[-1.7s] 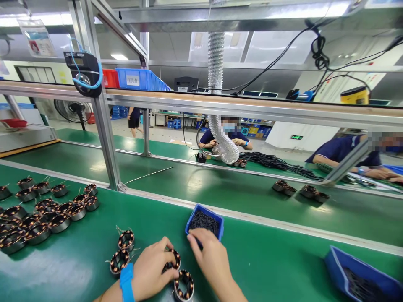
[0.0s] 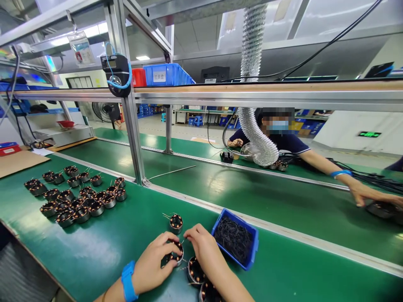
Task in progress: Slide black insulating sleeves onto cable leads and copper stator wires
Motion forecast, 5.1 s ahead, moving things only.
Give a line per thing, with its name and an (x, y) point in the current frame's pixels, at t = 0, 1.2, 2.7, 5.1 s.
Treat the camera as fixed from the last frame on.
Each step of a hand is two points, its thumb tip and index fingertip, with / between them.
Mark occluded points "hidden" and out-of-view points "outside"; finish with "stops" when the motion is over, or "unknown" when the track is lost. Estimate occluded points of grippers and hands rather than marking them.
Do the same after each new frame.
copper-wound stator: (176, 223) (176, 223) (175, 231) (187, 247)
copper-wound stator: (174, 252) (176, 248) (174, 267) (174, 267)
left hand: (172, 263)/(183, 260) (176, 255)/(180, 254) (178, 242)/(177, 225) unknown
right hand: (190, 235)/(181, 238) (190, 245)/(179, 243) (189, 223)/(183, 220) (196, 228)/(190, 222)

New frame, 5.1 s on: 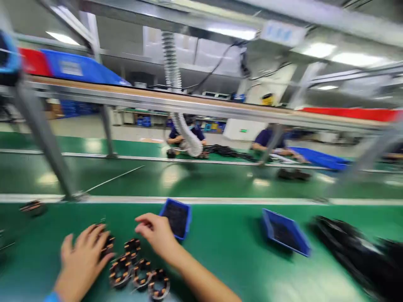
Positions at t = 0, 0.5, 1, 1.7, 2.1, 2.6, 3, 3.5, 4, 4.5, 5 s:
copper-wound stator: hidden (98, 232) (97, 233) (97, 234) (97, 235) (94, 237) (103, 234) (104, 232) (108, 234) stops
copper-wound stator: hidden (74, 253) (73, 252) (72, 254) (73, 256) (67, 265) (67, 265) hidden hidden hidden hidden
right hand: (139, 225)/(135, 222) (127, 225)/(124, 227) (129, 221)/(126, 224) (126, 225)/(126, 238) (149, 216)/(147, 216) (175, 209)/(178, 216) (176, 213)/(176, 220) (149, 204)/(151, 206) (114, 218)/(116, 220) (114, 221)/(114, 223) (114, 226)/(109, 230)

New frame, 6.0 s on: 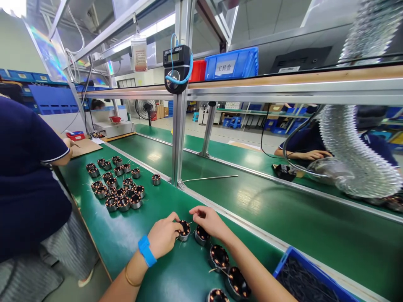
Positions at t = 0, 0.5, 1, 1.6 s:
right hand: (194, 217)/(189, 215) (193, 220)/(191, 217) (193, 219)/(192, 217) (193, 223)/(186, 222)

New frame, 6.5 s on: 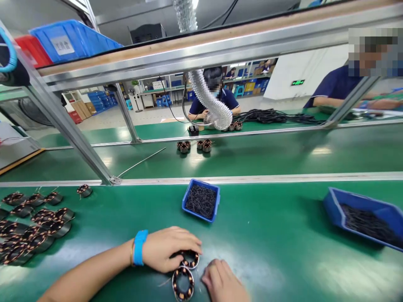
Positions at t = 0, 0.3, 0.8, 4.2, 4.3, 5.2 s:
bunch of copper-wound stators: (31, 235) (31, 235) (31, 235) (9, 256) (8, 254) (11, 244)
left hand: (181, 261)/(204, 259) (186, 267)/(200, 247) (187, 270)/(197, 249) (7, 242)/outside outside outside
right hand: (208, 269)/(207, 275) (208, 248)/(204, 246) (201, 252)/(200, 250) unknown

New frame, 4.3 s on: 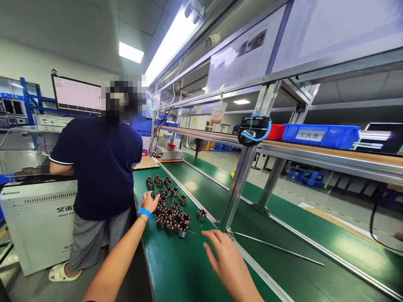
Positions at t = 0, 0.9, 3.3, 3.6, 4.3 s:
bunch of copper-wound stators: (170, 215) (165, 205) (190, 239) (197, 263) (215, 287)
left hand: (160, 198)/(155, 194) (152, 188)/(154, 189) unknown

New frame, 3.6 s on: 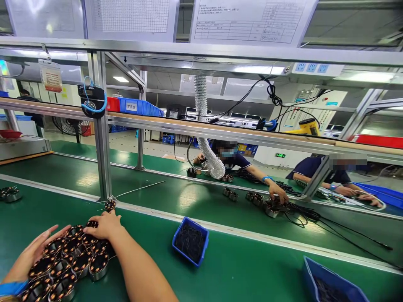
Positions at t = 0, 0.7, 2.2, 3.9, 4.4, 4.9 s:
bunch of copper-wound stators: (68, 258) (83, 259) stops
copper-wound stator: hidden hidden (154, 268) (165, 301) (162, 300) outside
left hand: (56, 224)/(65, 226) outside/(38, 301) (152, 281)/(158, 279) outside outside (146, 274)/(146, 266)
right hand: (78, 232)/(89, 221) (193, 241)/(187, 244) (193, 241)/(190, 244) unknown

